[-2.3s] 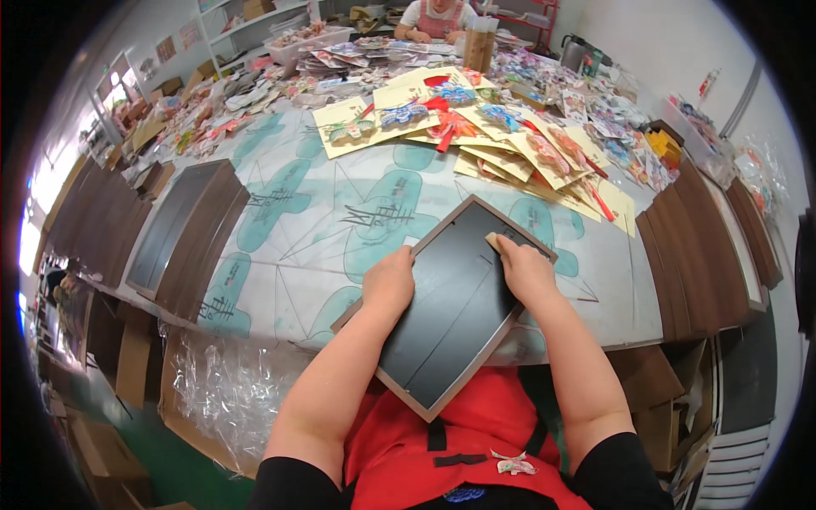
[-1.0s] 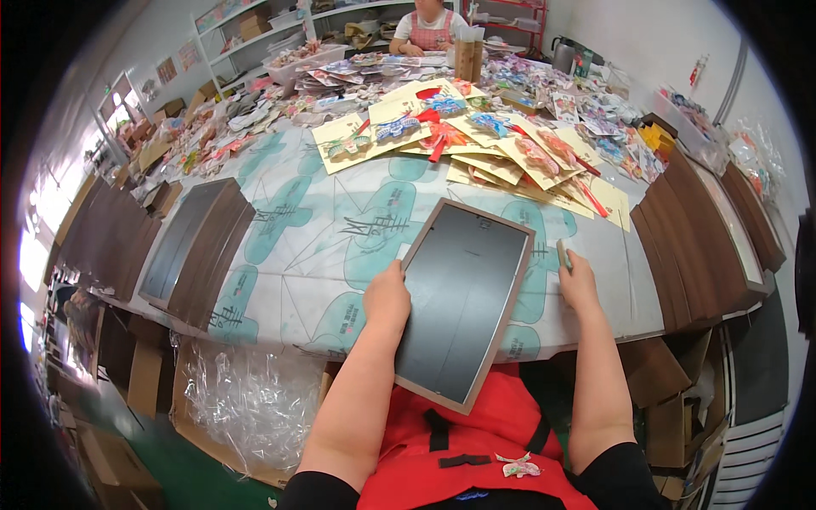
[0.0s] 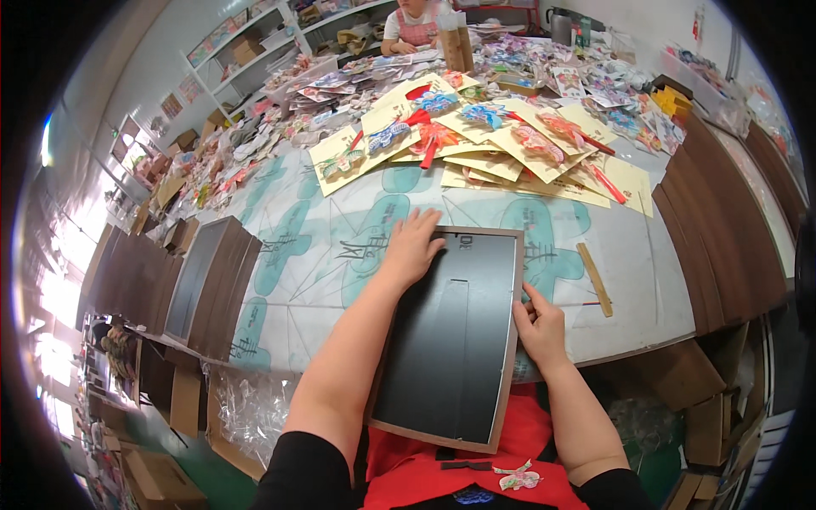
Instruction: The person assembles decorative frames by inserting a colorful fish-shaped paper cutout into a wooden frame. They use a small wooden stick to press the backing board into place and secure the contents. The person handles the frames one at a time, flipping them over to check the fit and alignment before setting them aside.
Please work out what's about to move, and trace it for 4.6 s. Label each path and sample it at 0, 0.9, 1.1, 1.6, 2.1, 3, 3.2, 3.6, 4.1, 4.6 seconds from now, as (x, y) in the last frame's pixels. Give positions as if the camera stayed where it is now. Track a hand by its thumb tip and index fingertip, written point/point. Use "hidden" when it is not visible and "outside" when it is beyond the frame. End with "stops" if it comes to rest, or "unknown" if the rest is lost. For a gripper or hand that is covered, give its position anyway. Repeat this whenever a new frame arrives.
brown wooden picture frame: (449, 334) (450, 333) (447, 330) (451, 334) (450, 317) (450, 315) (452, 316) (468, 326) (450, 315) (449, 317)
black backing board: (449, 334) (451, 333) (449, 330) (454, 333) (453, 315) (453, 312) (454, 312) (431, 284) (298, 309) (319, 323)
left hand: (440, 240)/(434, 218) (411, 256)/(402, 263) (406, 261)/(399, 262) (390, 351)/(385, 351) (399, 345)/(383, 315) (453, 364)/(448, 320) (439, 336)/(418, 296) (389, 331)/(384, 285) (265, 322)/(268, 299) (373, 326)/(360, 310)
right hand: (515, 307)/(522, 286) (520, 302)/(524, 288) (522, 301)/(523, 286) (506, 364)/(521, 327) (501, 365)/(520, 325) (503, 372)/(516, 336) (505, 370)/(517, 337) (509, 372)/(518, 341) (495, 387)/(516, 345) (493, 396)/(516, 347)

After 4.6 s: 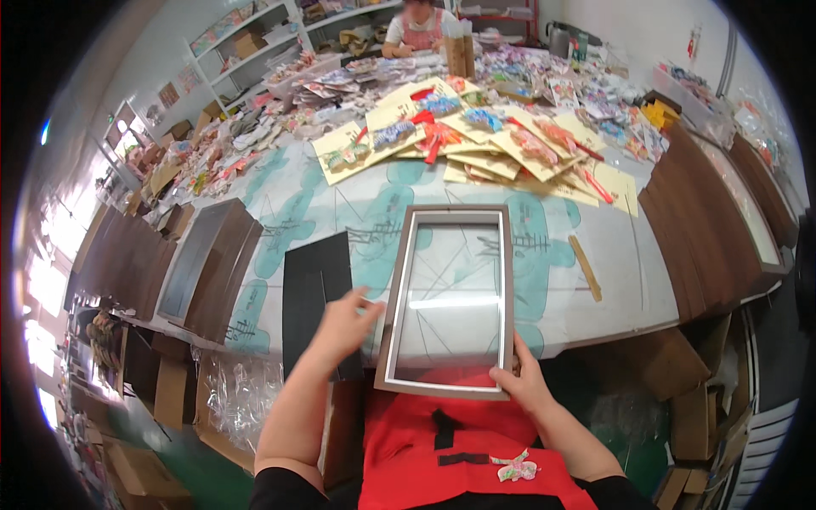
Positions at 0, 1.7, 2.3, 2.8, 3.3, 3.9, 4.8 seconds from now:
brown wooden picture frame: (450, 297) (465, 270) stops
cream card with red fish cutout and tassel: (439, 138) (439, 138) (438, 135) (406, 121) (423, 321) (432, 352) (432, 347)
left hand: (378, 305)/(363, 291) (399, 235)/(389, 240) (434, 148)/(434, 149) (366, 160)/(358, 125) (375, 344)/(358, 305) (408, 391)/(405, 379) (429, 398)/(429, 385)
right hand: (493, 372)/(512, 327) (530, 296)/(529, 293) (532, 301)/(532, 297) (532, 292)/(531, 288) (531, 321)/(523, 317) (473, 411)/(467, 395) (450, 402)/(443, 397)

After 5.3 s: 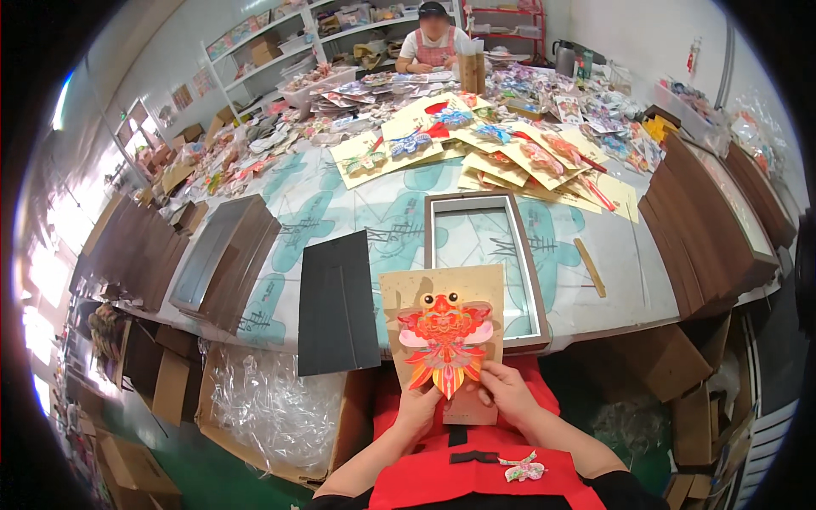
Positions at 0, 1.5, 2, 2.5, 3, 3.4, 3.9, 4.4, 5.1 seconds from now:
cream card with red fish cutout and tassel: (446, 339) (442, 344) (440, 347) (439, 351) (438, 353) (438, 358) (442, 359) (465, 343) (465, 339)
left hand: (445, 379)/(447, 370) (446, 383)/(446, 378) (446, 382)/(444, 374) (442, 381)/(440, 374) (442, 383)/(441, 377) (443, 387)/(448, 382) (446, 389)/(454, 386) (442, 412)/(442, 418) (416, 363)/(416, 351)
right hand: (481, 373)/(467, 370) (462, 382)/(453, 365) (461, 381)/(454, 369) (455, 387)/(451, 373) (455, 387)/(451, 377) (455, 384)/(446, 378) (456, 387)/(448, 382) (481, 372)/(470, 367) (479, 366)/(471, 366)

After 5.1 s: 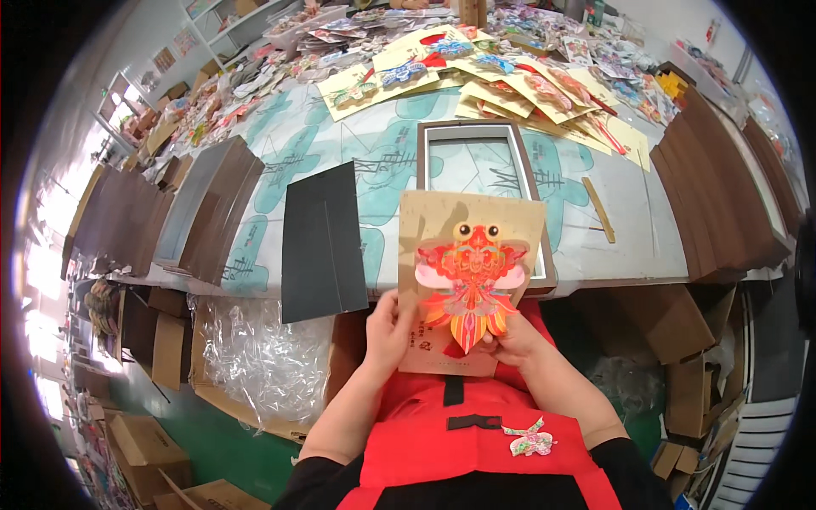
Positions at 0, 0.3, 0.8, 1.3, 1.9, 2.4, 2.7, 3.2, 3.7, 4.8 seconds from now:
cream card with red fish cutout and tassel: (464, 278) (440, 245) (404, 248) (425, 256) (389, 264) (438, 214) (450, 210) (560, 288) (585, 212) (478, 224)
left hand: (409, 304)/(409, 290) (381, 278)/(387, 271) (367, 278)/(373, 262) (286, 348)/(265, 333) (328, 321)/(314, 292) (379, 298)/(357, 267) (397, 281)/(372, 248) (464, 264)/(460, 219) (562, 309)/(574, 279) (330, 287)/(335, 274)
right hand: (479, 309)/(469, 309) (454, 345)/(455, 352) (506, 300)/(499, 279) (533, 294)/(522, 272) (503, 297)/(493, 278) (524, 278)/(514, 258) (524, 278)/(514, 251) (608, 179)/(520, 160) (649, 231)/(645, 222) (540, 187)/(536, 189)

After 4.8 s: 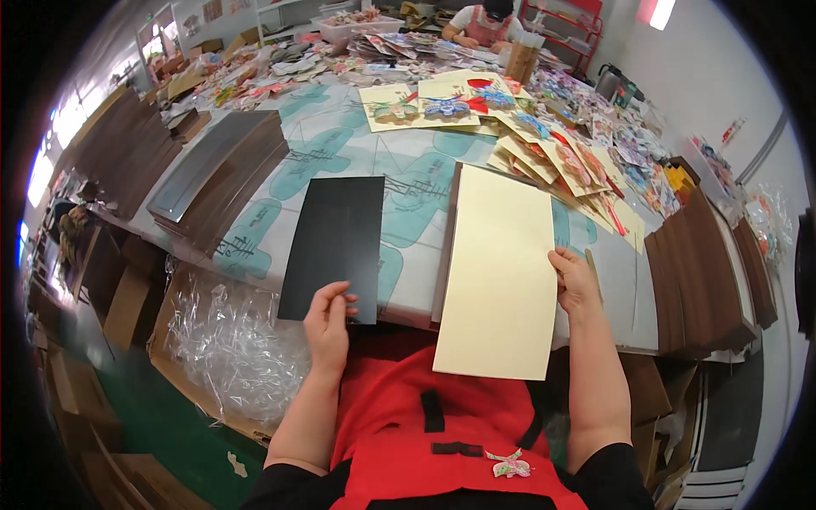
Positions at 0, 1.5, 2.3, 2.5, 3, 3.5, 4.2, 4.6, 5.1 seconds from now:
black backing board: (335, 249) (334, 252) (343, 248) (345, 244) (345, 245) (424, 213) (632, 264) (605, 273) (575, 267)
cream card with red fish cutout and tassel: (500, 270) (501, 249) (490, 251) (493, 250) (499, 249) stops
left hand: (338, 296)/(346, 284) (302, 328)/(307, 319) (312, 306)/(313, 304) (315, 301)/(315, 299) (316, 300)/(318, 292) (371, 295)/(377, 276) (466, 329)/(471, 300) (523, 331)/(536, 314) (485, 298)/(500, 275)
right hand: (551, 249)/(546, 249) (542, 222)/(538, 223) (505, 300)/(514, 262) (503, 298)/(510, 262) (506, 304)/(505, 275) (499, 332)/(502, 296) (641, 331)/(643, 314) (630, 335)/(630, 318) (607, 325)/(610, 303)

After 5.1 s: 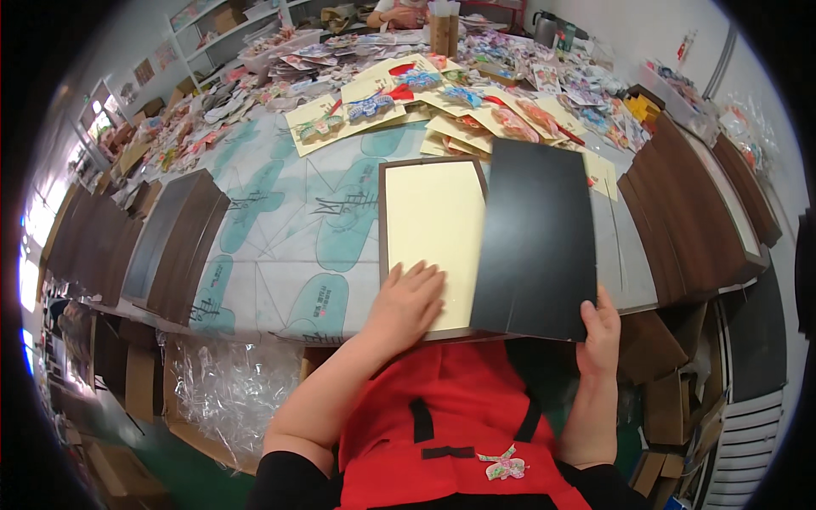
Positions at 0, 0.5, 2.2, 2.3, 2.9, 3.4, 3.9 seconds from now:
black backing board: (538, 240) (451, 240) stops
small wooden stick: hidden (562, 246) (561, 220) (556, 211) (442, 147) (428, 170) (399, 187)
left hand: (437, 304)/(448, 275) (405, 306)/(392, 271) (471, 303)/(457, 263) (472, 303)/(459, 262) (469, 279)/(451, 238) (462, 269)/(444, 226) (464, 265)/(446, 222)
right hand: (584, 301)/(584, 273) (502, 279)/(509, 246) (566, 225)/(569, 229) (565, 219)/(566, 223) (452, 166)/(444, 158) (448, 181)/(439, 172) (425, 198)/(413, 188)

